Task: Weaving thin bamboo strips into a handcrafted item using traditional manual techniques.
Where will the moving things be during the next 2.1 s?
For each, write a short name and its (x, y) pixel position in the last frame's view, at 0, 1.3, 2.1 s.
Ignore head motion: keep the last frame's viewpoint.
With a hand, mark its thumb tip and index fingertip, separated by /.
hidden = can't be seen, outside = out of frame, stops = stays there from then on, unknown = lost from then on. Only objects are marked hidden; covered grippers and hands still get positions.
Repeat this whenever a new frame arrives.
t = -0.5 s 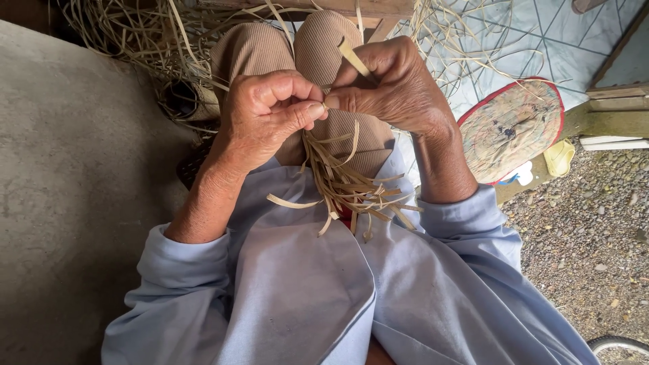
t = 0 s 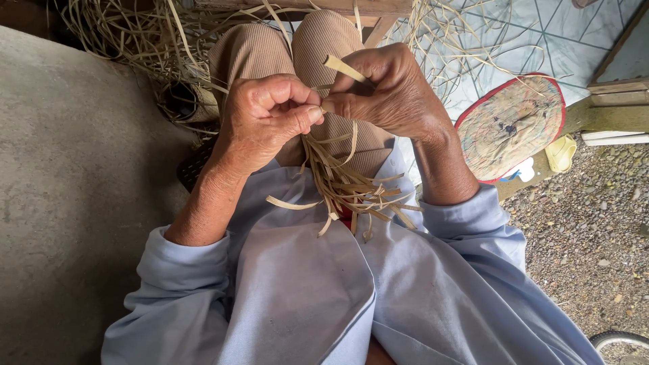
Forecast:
left hand: (321, 111)/(318, 111) (323, 112)/(319, 112) (314, 96)/(314, 93)
right hand: (319, 104)/(331, 102) (321, 105)/(329, 101) (324, 107)/(322, 83)

